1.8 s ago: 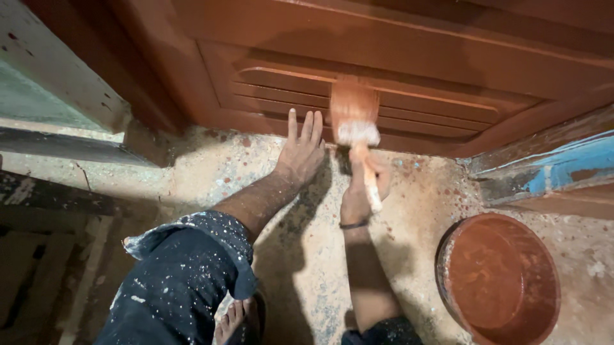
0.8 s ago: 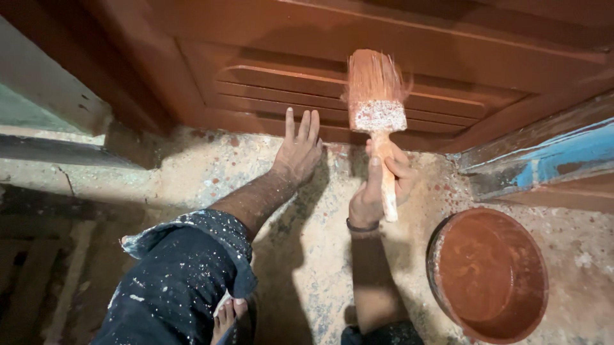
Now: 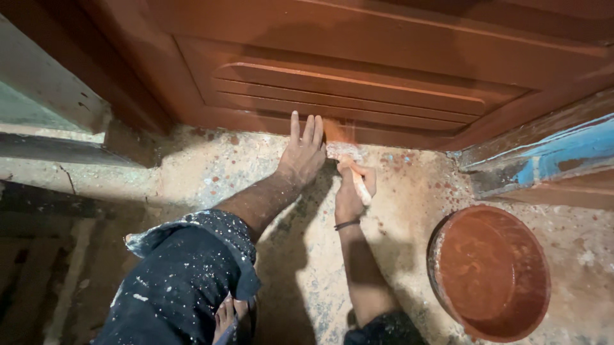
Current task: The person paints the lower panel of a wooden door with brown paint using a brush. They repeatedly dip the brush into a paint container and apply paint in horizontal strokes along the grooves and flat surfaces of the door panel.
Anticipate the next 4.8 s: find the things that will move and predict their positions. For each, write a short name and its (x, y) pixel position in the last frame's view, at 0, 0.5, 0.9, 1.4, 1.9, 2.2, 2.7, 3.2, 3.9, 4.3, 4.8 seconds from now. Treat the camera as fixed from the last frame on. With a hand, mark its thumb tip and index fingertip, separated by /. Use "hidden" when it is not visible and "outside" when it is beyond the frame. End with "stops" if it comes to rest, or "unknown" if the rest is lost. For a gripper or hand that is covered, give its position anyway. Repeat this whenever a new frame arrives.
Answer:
paintbrush with pale handle: (346, 155) (347, 143) (367, 118) (352, 116) (335, 123) (322, 144) (320, 124) (318, 108) (307, 128) (345, 106) (336, 94)
left hand: (318, 156)/(317, 137) (318, 155)/(318, 136) (314, 151)/(310, 133) (302, 152)/(298, 135) (297, 153)/(294, 136) (286, 155)/(282, 139) (283, 154)/(278, 141) (280, 150)/(274, 134) (279, 148)/(274, 133) (291, 151)/(286, 133) (297, 150)/(296, 133)
right hand: (344, 162)/(352, 165) (347, 155)/(356, 161) (368, 159)/(378, 161) (355, 155)/(366, 157) (339, 153)/(349, 154) (323, 159)/(333, 162) (322, 151)/(336, 152) (322, 150)/(333, 152) (308, 143)/(319, 147) (348, 145)/(359, 149) (343, 109)/(347, 113)

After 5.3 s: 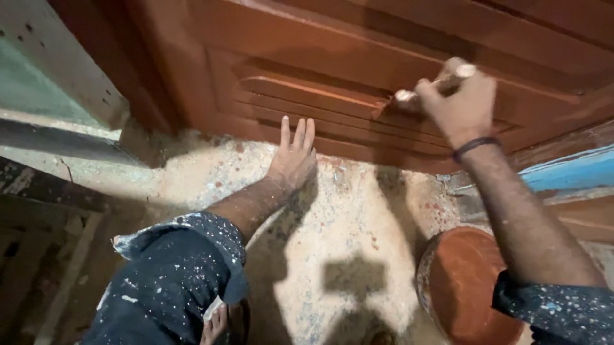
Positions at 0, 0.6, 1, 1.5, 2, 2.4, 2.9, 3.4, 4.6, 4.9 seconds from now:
paintbrush with pale handle: (418, 94) (455, 104) (440, 97) (416, 88) (391, 91) (419, 99) (375, 86) (304, 61) (377, 74) (404, 91)
left hand: (306, 164)/(300, 150) (332, 164)/(328, 148) (344, 162)/(341, 145) (341, 158)/(340, 139) (339, 158)/(335, 140) (334, 157)/(329, 138) (323, 157)/(318, 141) (315, 154)/(311, 135) (329, 162)/(321, 141) (329, 158)/(322, 141)
right hand: (422, 79)/(438, 84) (464, 93)/(480, 101) (452, 84)/(461, 94) (429, 77)/(439, 88) (395, 80)/(405, 88) (419, 94)/(436, 90) (383, 69)/(391, 79) (314, 51)/(315, 57) (391, 61)/(394, 72) (410, 77)/(418, 83)

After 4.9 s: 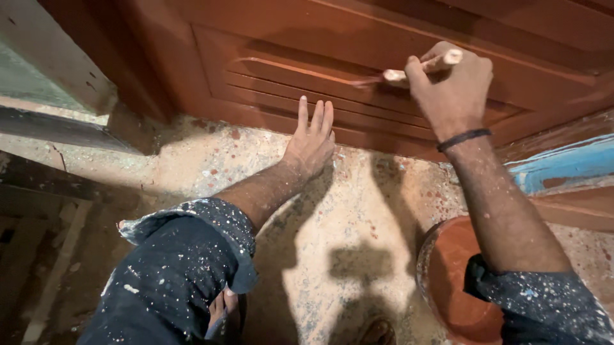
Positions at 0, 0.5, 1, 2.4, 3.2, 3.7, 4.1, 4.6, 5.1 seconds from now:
paintbrush with pale handle: (405, 74) (411, 71) (417, 74) (410, 77) (362, 73) (346, 76) (285, 37) (306, 59) (357, 71)
left hand: (328, 145)/(321, 127) (327, 141)/(323, 121) (348, 143)/(345, 125) (334, 151)/(332, 132) (319, 139)/(313, 122) (310, 139)/(302, 122) (304, 140)/(298, 120) (304, 140)/(298, 120) (303, 143)/(295, 128)
right hand: (412, 58)/(421, 64) (419, 53)/(424, 63) (432, 65)/(433, 73) (419, 61)/(427, 72) (355, 61)/(368, 68) (347, 63)/(361, 71) (290, 21)/(293, 28) (309, 45)/(314, 50) (357, 57)/(369, 62)

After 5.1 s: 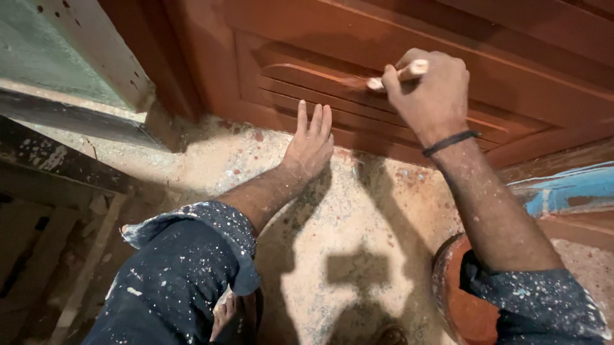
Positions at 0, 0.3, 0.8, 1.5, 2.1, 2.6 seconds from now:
paintbrush with pale handle: (386, 80) (338, 62) (388, 79) (385, 78) (423, 75) (436, 96)
left hand: (322, 149)/(316, 133) (330, 147)/(325, 131) (338, 152)/(333, 134) (344, 155)/(340, 138) (351, 151)/(347, 133) (359, 156)/(355, 138)
right hand: (386, 67)/(399, 73) (346, 51)/(347, 58) (390, 67)/(396, 73) (389, 66)/(393, 71) (434, 60)/(437, 70) (441, 83)/(451, 89)

